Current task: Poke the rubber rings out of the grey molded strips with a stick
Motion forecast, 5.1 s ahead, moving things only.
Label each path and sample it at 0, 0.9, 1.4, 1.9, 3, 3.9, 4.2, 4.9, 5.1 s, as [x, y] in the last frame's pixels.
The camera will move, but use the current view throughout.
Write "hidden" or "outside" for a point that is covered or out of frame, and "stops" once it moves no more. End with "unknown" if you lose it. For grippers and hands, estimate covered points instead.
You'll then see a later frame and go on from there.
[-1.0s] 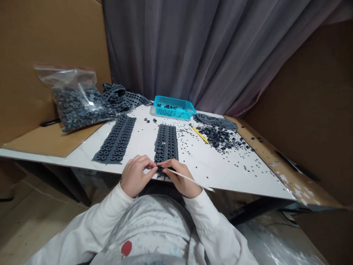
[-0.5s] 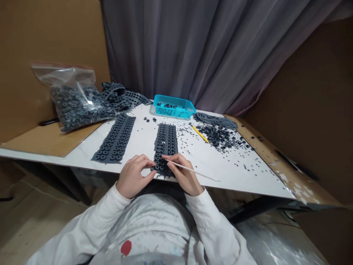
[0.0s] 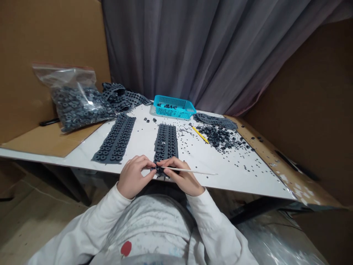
thin white stick: [188, 171] [188, 179] [187, 181] [190, 172] [187, 171] [184, 186] [185, 184] [186, 173] [186, 173]

